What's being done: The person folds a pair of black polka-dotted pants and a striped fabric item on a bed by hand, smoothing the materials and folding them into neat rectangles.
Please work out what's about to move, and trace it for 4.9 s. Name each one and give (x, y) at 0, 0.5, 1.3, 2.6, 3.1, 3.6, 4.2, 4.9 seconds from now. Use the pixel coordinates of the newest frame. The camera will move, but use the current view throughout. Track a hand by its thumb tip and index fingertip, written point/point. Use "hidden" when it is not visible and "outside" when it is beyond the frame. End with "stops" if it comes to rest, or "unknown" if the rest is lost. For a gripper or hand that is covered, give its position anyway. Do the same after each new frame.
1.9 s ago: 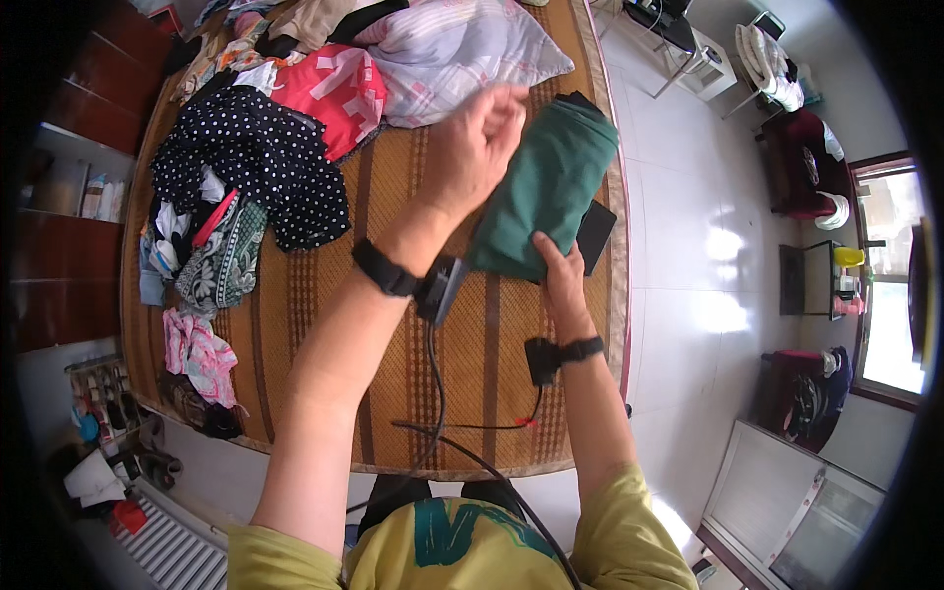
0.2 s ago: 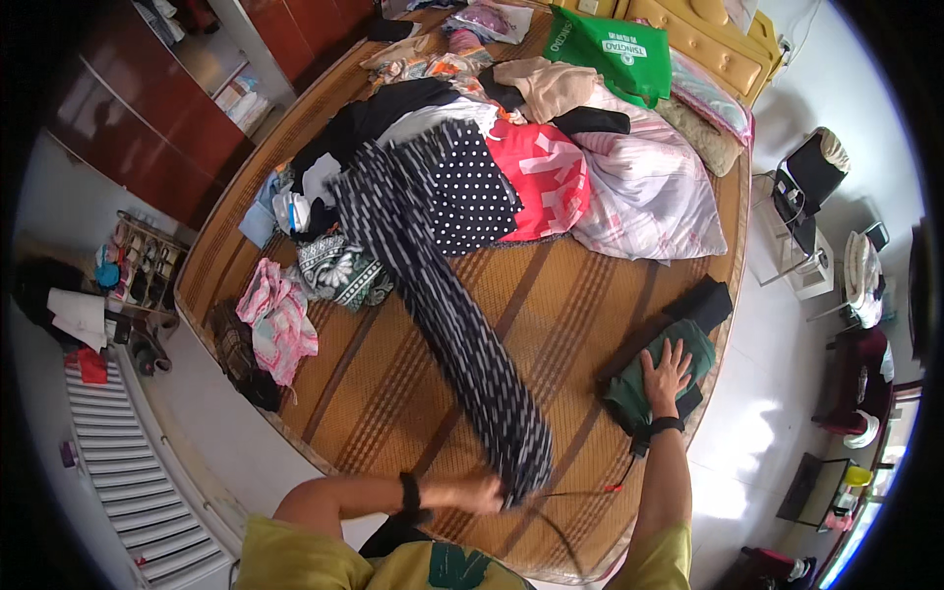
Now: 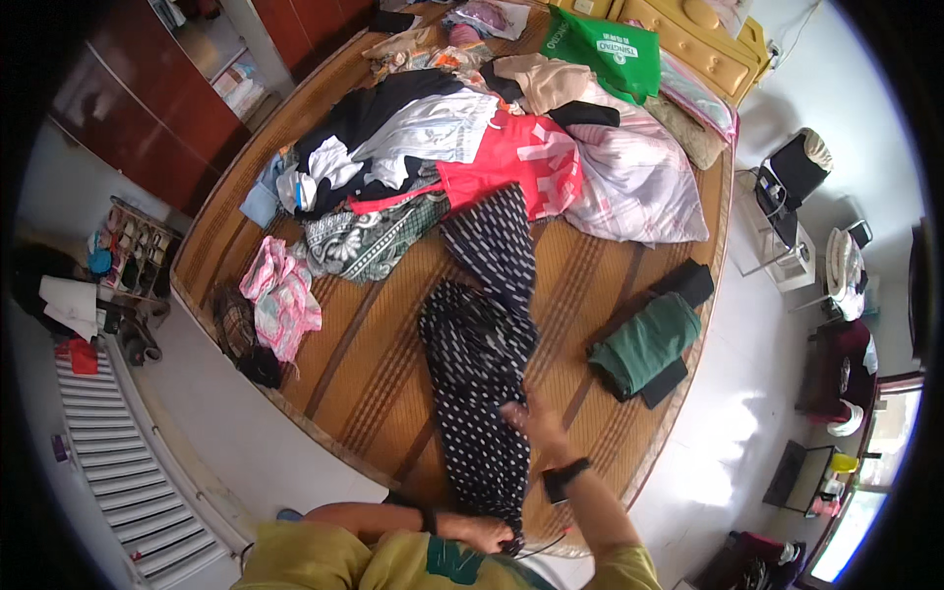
black polka-dot pants: (479, 361) (513, 401) (457, 510) (507, 550) (527, 493) (503, 574) hidden hidden
left hand: (497, 549)/(498, 542) (459, 442)/(471, 421) (453, 543)/(472, 539) (465, 461)/(473, 437) (225, 164)/(230, 131) (50, 193)/(86, 90) unknown
right hand: (514, 410)/(533, 380) (493, 494)/(488, 473) (507, 522)/(508, 493) (660, 551)/(677, 530) (839, 467)/(853, 439) unknown

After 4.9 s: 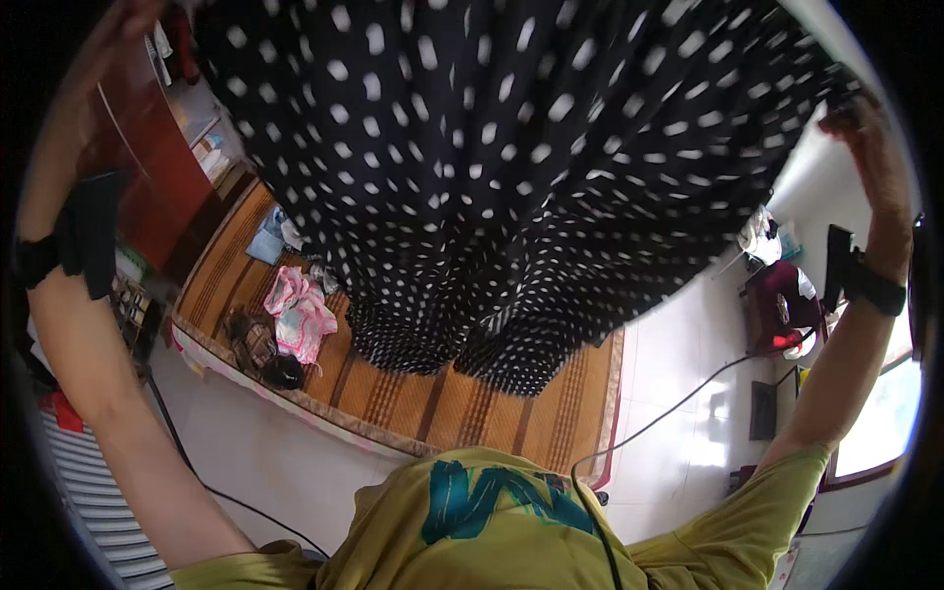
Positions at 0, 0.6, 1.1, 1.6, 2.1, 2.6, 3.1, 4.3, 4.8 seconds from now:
black polka-dot pants: (501, 177) (337, 186) (412, 246) (455, 358) (487, 379) (474, 385) stops
left hand: outside (131, 53)/(144, 49) (173, 448)/(174, 271) (552, 436)/(553, 425) (613, 463)/(618, 450) (434, 430)/(434, 433) (337, 409)/(331, 410) (304, 412)/(303, 404) (314, 392)/(312, 385)
right hand: (846, 104)/(820, 73) outside/(547, 5) (606, 95)/(591, 98) (580, 317)/(568, 308) (613, 349)/(609, 336) (608, 448)/(607, 447) (600, 461)/(596, 464) (595, 483)/(597, 481) (594, 493)/(593, 496)

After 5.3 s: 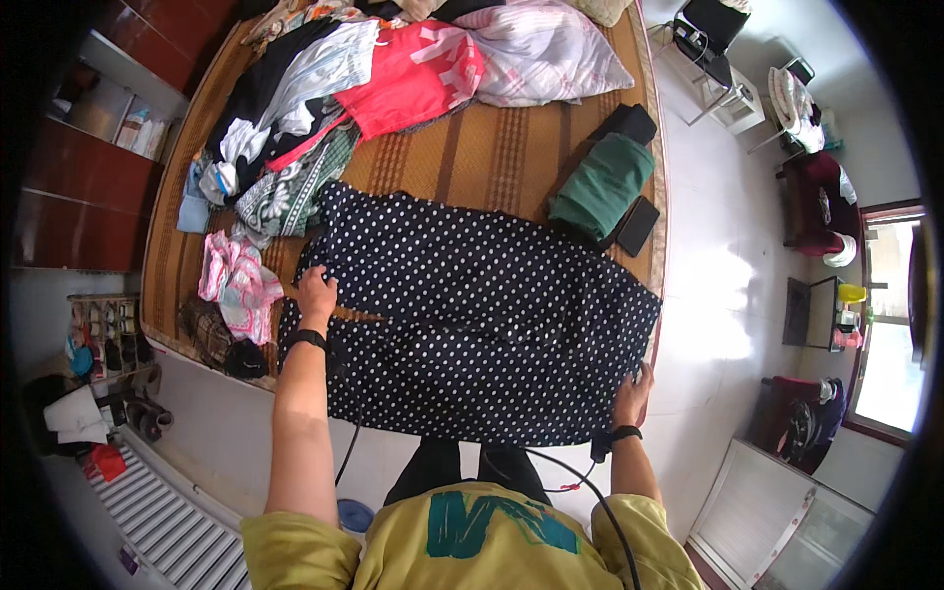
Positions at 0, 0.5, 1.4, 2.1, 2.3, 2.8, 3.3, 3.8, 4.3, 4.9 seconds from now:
black polka-dot pants: (479, 317) (474, 315) (462, 307) (465, 317) (470, 318) (475, 323) (492, 302) (490, 303) (497, 303) (503, 308)
folded green garment: (602, 186) (602, 181) (577, 109) stops
folded black clothes: (628, 125) (626, 125) (583, 141) stops
left hand: (333, 280)/(323, 269) (405, 309)/(377, 261) (404, 305)/(378, 263) (289, 276)/(278, 280) (293, 283)/(278, 275) (391, 234)/(382, 209) (404, 197)/(397, 186) (491, 339)/(483, 328) (507, 337)/(490, 319) (502, 314)/(487, 312)
right hand: (628, 375)/(643, 363) (597, 211)/(614, 220) (610, 236)/(619, 230) (635, 343)/(642, 346) (642, 336)/(648, 339) (631, 292)/(641, 274) (640, 282)/(649, 273) (618, 377)/(638, 371) (614, 379)/(624, 374) (617, 378)/(622, 375)

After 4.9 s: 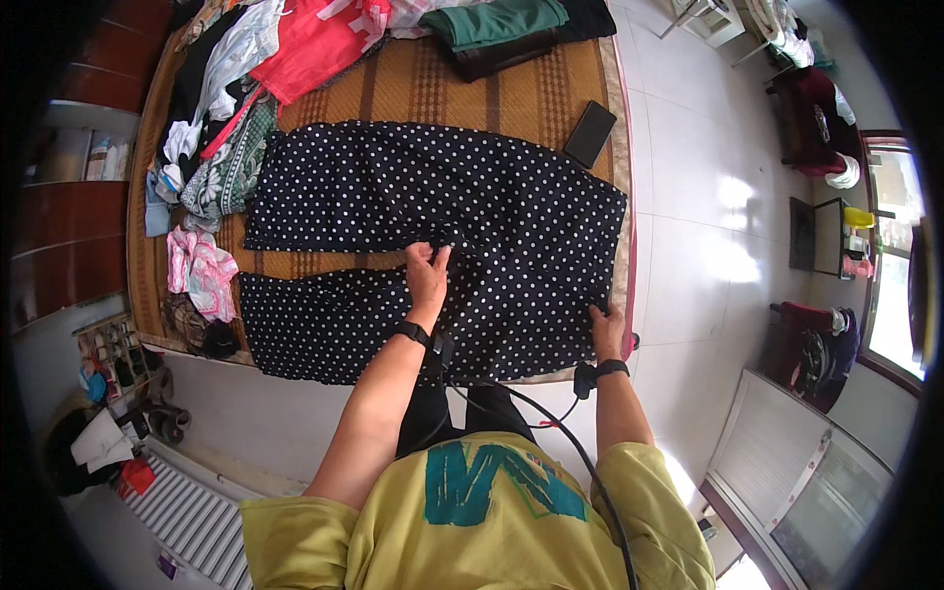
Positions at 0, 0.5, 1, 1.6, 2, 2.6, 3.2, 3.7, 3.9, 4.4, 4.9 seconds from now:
black polka-dot pants: (450, 243) (456, 237) (456, 243) (453, 244) (454, 239) (429, 244) (431, 252) (417, 254) (419, 254) (426, 260) (429, 262)
left hand: (446, 249)/(431, 249) (472, 259)/(451, 249) (461, 283)/(452, 263) (465, 269)/(459, 265) (479, 254)/(471, 246) (447, 272)/(445, 247) (407, 266)/(402, 262) (373, 262)/(366, 249) (306, 316)/(303, 308) (317, 376)/(313, 350) (306, 374)/(308, 368)
right hand: (593, 308)/(600, 303) (591, 311)/(599, 305) (593, 311)/(599, 306) (598, 310)/(605, 309) (604, 297)/(614, 292) (464, 270)/(463, 257) (478, 264)/(487, 252) (458, 284)/(445, 263) (460, 283)/(445, 262) (538, 388)/(536, 356) (574, 371)/(571, 353)

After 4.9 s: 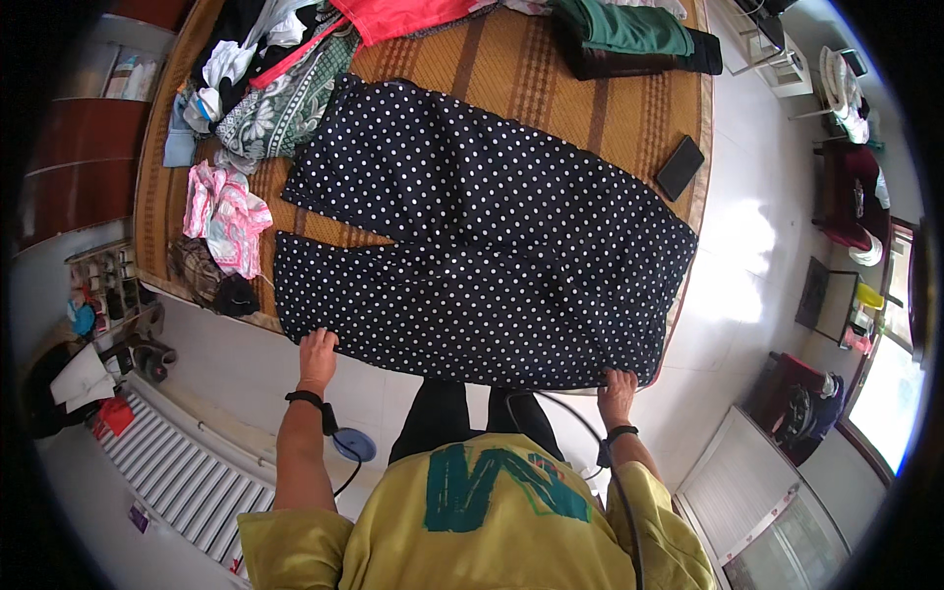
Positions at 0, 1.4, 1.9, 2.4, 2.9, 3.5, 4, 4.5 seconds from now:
black polka-dot pants: (479, 248) (482, 204) (485, 201) (485, 198) (485, 248) (478, 243) stops
left hand: (330, 346)/(333, 341) (306, 97)/(304, 84) (304, 204)/(287, 203) (320, 209)/(319, 219) (311, 279)/(311, 282) (319, 276)/(324, 280) (327, 272)/(333, 287) (322, 277)/(326, 290)
right hand: (603, 386)/(606, 369) (689, 233)/(686, 226) (683, 314)/(694, 320) (649, 305)/(646, 299) (660, 338)/(666, 336) (631, 320)/(623, 316) (608, 316)/(598, 322) (612, 317)/(607, 320)

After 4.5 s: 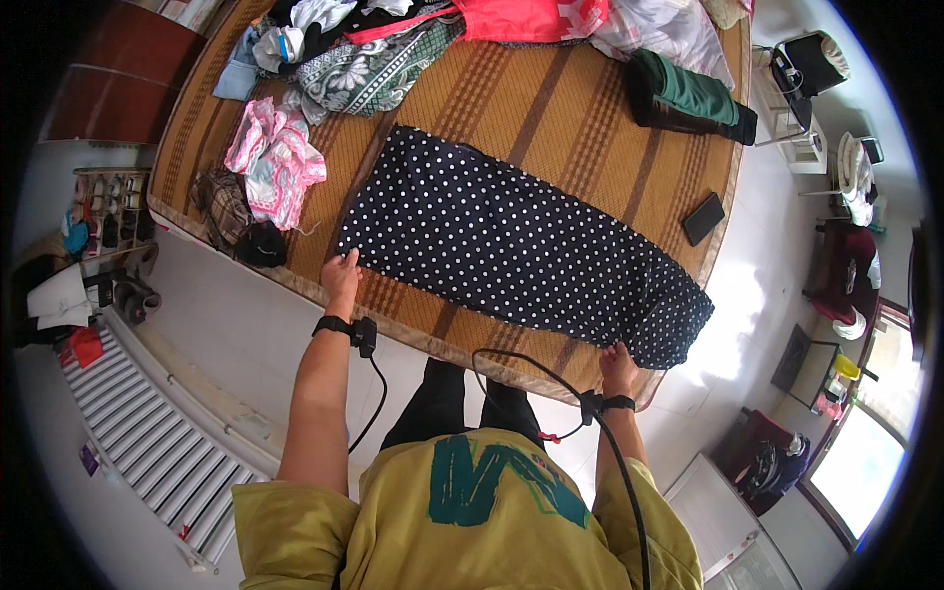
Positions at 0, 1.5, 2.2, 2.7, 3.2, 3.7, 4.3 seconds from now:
black polka-dot pants: (513, 248) (504, 262) (512, 269) (491, 259) (470, 247) (436, 230) (425, 229)
left hand: (356, 248)/(355, 262) (400, 229)/(392, 207) (548, 256)/(548, 217) (583, 332)/(589, 305) (608, 313)/(605, 274) (344, 180)/(359, 183) (342, 206)/(336, 189)
right hand: (621, 341)/(615, 343) (637, 322)/(657, 310) (635, 293)/(658, 273) (669, 315)/(674, 305) (658, 284)/(634, 274) (533, 286)/(519, 281) (504, 294)/(504, 289)

